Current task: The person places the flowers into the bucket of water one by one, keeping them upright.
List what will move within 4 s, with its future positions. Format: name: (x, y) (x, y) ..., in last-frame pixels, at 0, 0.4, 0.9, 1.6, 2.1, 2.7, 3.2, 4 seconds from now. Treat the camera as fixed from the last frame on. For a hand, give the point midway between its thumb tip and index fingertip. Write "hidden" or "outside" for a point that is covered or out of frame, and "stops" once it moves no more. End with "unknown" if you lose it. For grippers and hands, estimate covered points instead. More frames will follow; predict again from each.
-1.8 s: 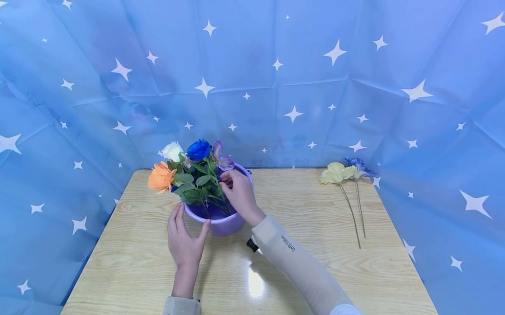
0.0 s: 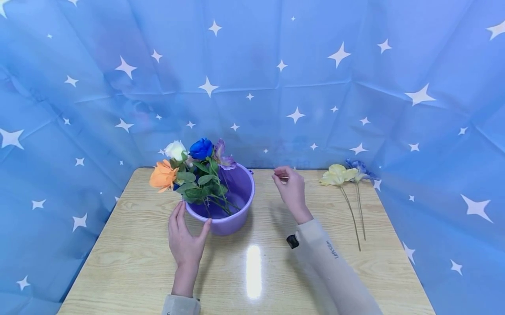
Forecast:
right hand: (279, 173) (297, 174) (316, 177) (340, 186) (352, 193) (356, 201) (354, 203) (352, 207)

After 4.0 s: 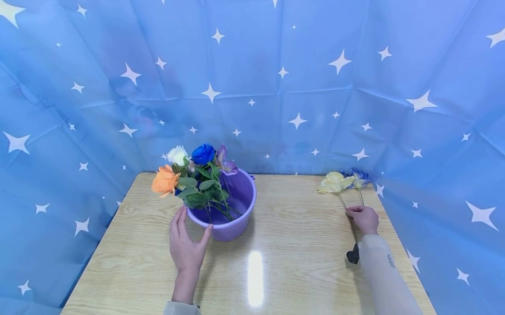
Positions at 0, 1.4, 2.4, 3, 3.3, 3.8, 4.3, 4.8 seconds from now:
pale yellow flower: (337, 186) (326, 174) (309, 164) (298, 160) (294, 157) (285, 153) (275, 149) (263, 144)
right hand: (354, 212) (344, 200) (329, 190) (319, 186) (314, 183) (306, 179) (297, 175) (286, 170)

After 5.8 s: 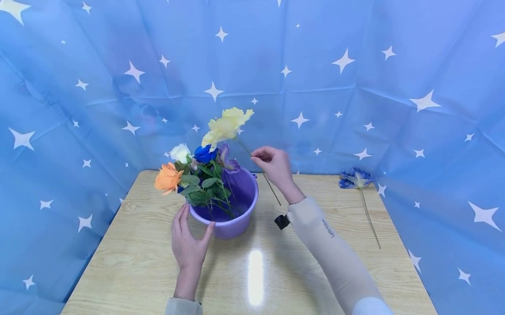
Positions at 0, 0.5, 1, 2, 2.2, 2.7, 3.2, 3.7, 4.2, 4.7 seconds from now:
pale yellow flower: (230, 129) (198, 130) (186, 132) (208, 161) stops
right hand: (257, 157) (231, 154) (222, 158) (236, 171) (247, 170) (277, 168) (310, 173) (354, 190) (373, 207) (374, 214)

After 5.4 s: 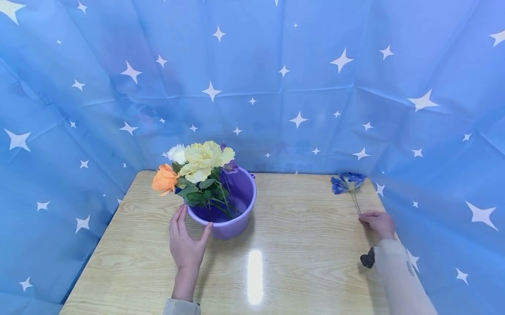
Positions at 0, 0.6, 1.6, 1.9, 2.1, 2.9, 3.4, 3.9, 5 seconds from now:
blue iris flower: (350, 185) (348, 167) (319, 151) (313, 149) (309, 149) (292, 151) (281, 148) (264, 145) (230, 127)
right hand: (367, 217) (360, 203) (335, 190) (331, 188) (327, 187) (315, 187) (304, 185) (289, 181) (261, 168)

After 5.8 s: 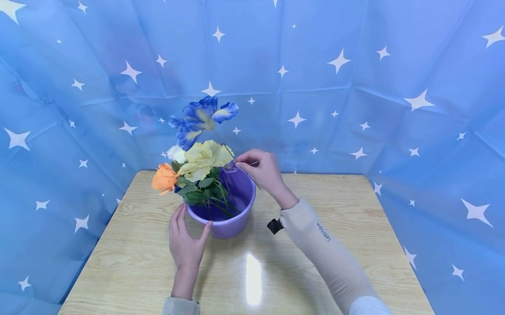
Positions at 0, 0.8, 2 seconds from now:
blue iris flower: (206, 122) (194, 132) (205, 146)
right hand: (242, 162) (232, 169) (237, 181)

